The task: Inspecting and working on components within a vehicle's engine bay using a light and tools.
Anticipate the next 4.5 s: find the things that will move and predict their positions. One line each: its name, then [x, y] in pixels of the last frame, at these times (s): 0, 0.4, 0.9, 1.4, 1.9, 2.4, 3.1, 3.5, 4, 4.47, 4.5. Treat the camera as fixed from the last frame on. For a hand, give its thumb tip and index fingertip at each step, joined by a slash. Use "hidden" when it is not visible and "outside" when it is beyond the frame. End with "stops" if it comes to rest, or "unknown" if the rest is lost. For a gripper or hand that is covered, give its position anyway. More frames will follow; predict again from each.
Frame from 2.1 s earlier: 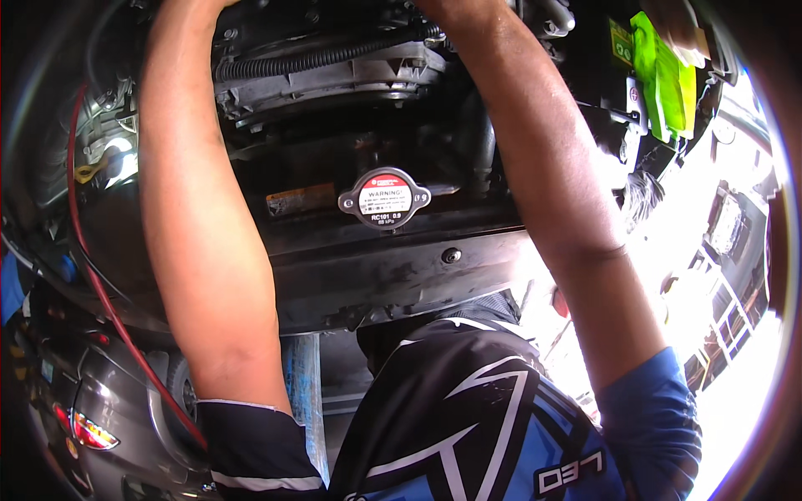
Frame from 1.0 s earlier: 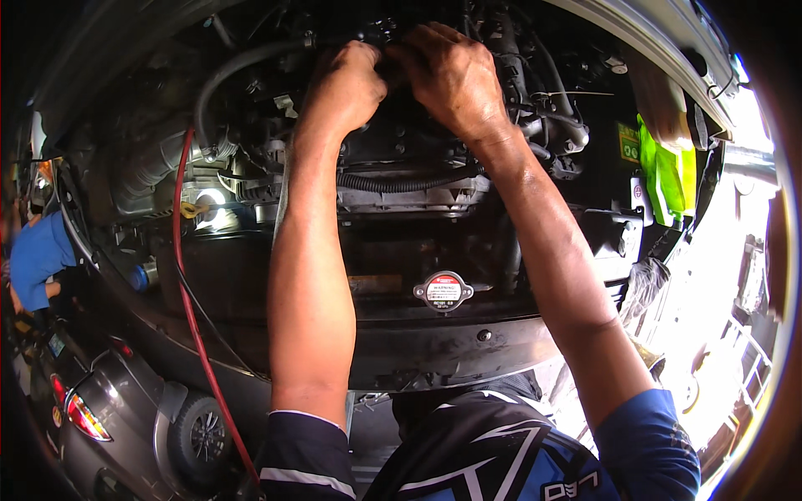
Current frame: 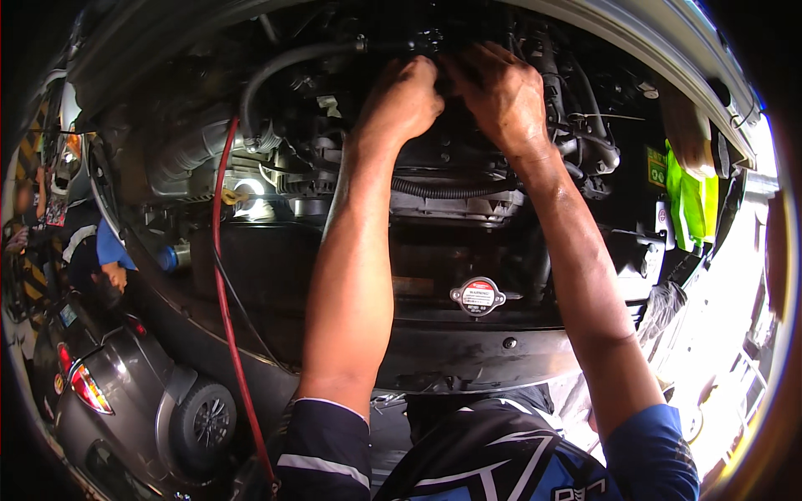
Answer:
corded work light bulb: [248, 194] [248, 194] [248, 194] [217, 200] [159, 194] [347, 96] stops
left hand: [432, 96]/[425, 85] [436, 94]/[433, 87] [321, 102]/[318, 103] [205, 209]/[200, 207] [147, 229]/[136, 218] [340, 174]/[323, 144] [460, 71]/[436, 58] [449, 60]/[439, 57] [448, 57]/[439, 54] [455, 59]/[444, 59] [456, 59]/[444, 57]
right hand: [451, 66]/[453, 56] [458, 74]/[449, 60] [442, 62]/[446, 57] [431, 61]/[437, 57] [430, 63]/[438, 59] [442, 70]/[436, 67] [451, 83]/[454, 77] [457, 91]/[455, 82] [454, 89]/[453, 84] [450, 89]/[460, 84] [450, 88]/[461, 84]

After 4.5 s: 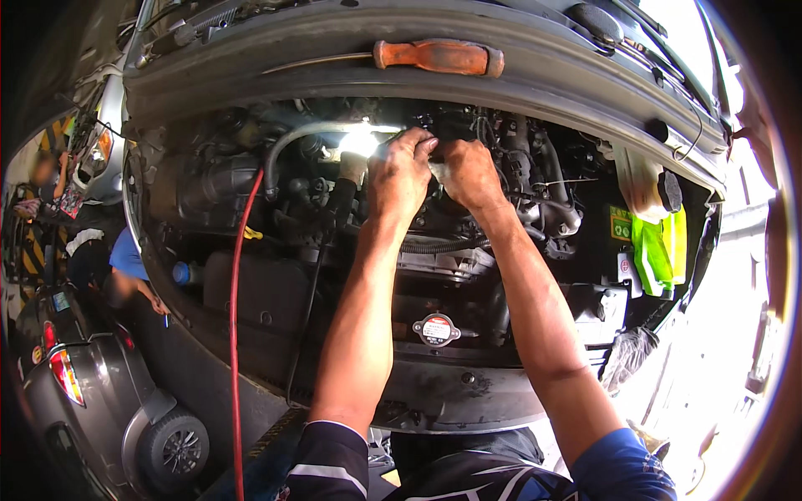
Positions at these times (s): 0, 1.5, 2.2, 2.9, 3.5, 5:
dirty grey rag: [629, 356] hidden [625, 357] [462, 159] [481, 181] [446, 139]
left hand: [434, 141]/[427, 140] [430, 155]/[427, 151] [421, 152]/[417, 150] [434, 156]/[422, 153] [439, 153]/[423, 149] [422, 156]/[407, 148]
right hand: [432, 165]/[443, 162] [449, 155]/[452, 153] [603, 375]/[624, 347] [451, 145]/[433, 125] [446, 141]/[455, 134] [435, 167]/[441, 150]

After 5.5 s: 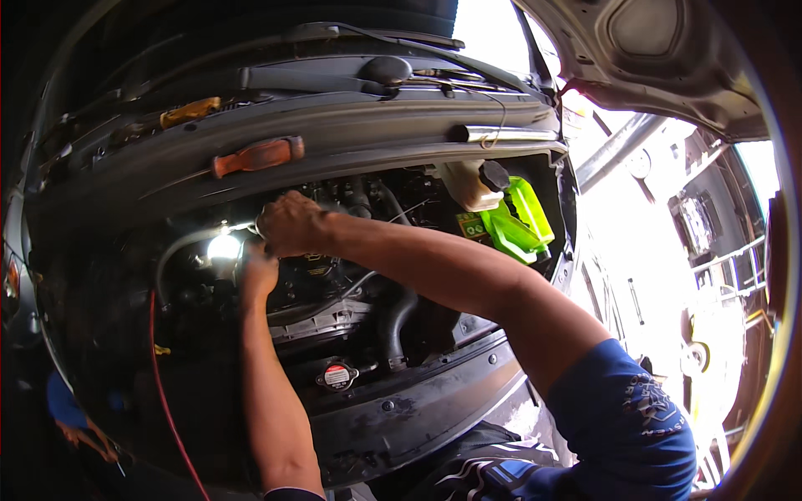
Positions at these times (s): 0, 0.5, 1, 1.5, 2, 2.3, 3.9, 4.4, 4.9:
corded work light bulb: [224, 257] [224, 257] [224, 257] [224, 257] [224, 260] [227, 272] [241, 257] stops
dirty grey rag: [278, 225] [498, 300] [490, 342] [496, 326] stops
thin metal rod: hidden [274, 228] [247, 230] [289, 231] [295, 228] [300, 220] [452, 191] [503, 92] hidden
left hand: [273, 245]/[265, 241] [277, 237]/[275, 234] [248, 219]/[253, 221] [276, 228]/[280, 227] [228, 244]/[207, 238] [251, 314]/[202, 277] [249, 299]/[224, 274] [248, 298]/[229, 276] [255, 291]/[236, 270]
right hand: [277, 253]/[277, 235] [478, 294]/[478, 272] [454, 304]/[450, 270] [315, 262]/[318, 246] [294, 249]/[288, 247] [293, 243]/[292, 243] [469, 174]/[449, 180] [505, 105]/[504, 94] unknown

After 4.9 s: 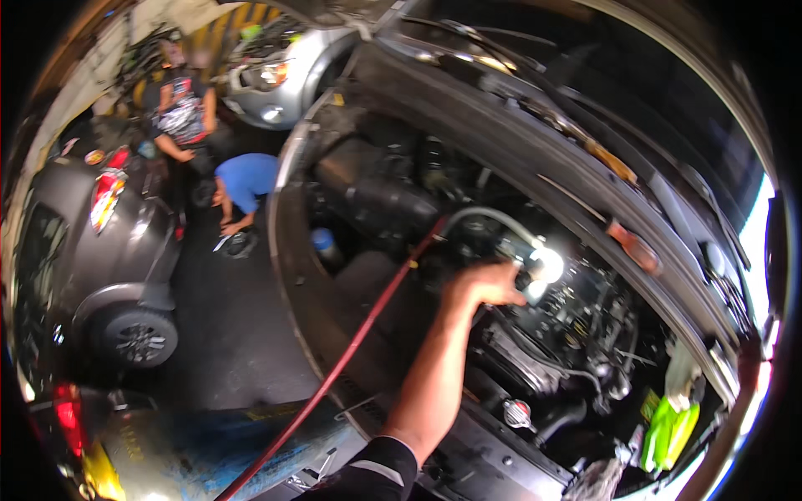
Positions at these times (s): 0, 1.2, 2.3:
corded work light bulb: [533, 272] [466, 244] [466, 244]
red air hose: [351, 351] [325, 352] [566, 443]
left hand: [521, 305]/[516, 275] [413, 263]/[400, 251] outside/[556, 473]

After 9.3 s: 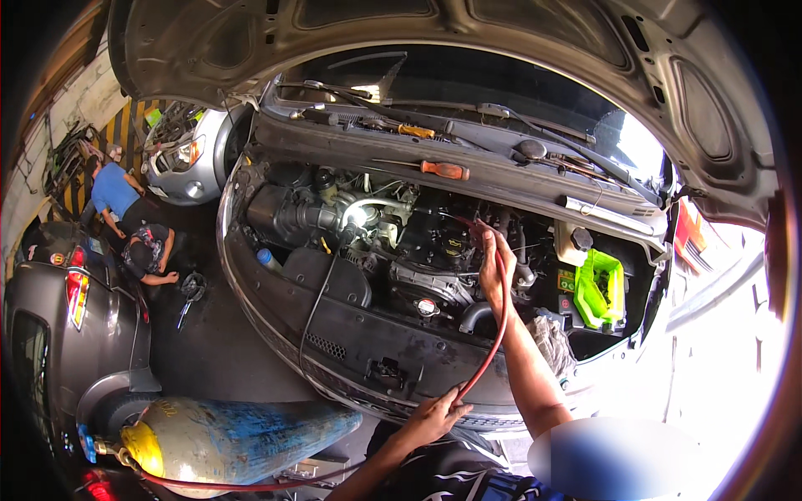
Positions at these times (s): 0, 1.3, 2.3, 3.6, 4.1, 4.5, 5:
corded work light bulb: [353, 225] [353, 225] [376, 210] [421, 210] [411, 203] [423, 200] [426, 200]
red air hose: [496, 344] [312, 268] stops
dirty grey rag: [549, 344] [542, 352] [539, 355] [544, 360] [458, 219] [455, 239] [454, 248]
left hand: [469, 404]/[464, 382] [311, 275]/[300, 261] [366, 226]/[356, 218] [404, 207]/[401, 204] [405, 201]/[401, 198] [408, 202]/[403, 200] [412, 202]/[407, 202]
right hand: [487, 232]/[479, 224] [544, 341]/[563, 328] [545, 344]/[561, 333] [537, 361]/[558, 345] [464, 246]/[462, 223] [447, 261]/[448, 257] [448, 247]/[446, 248]

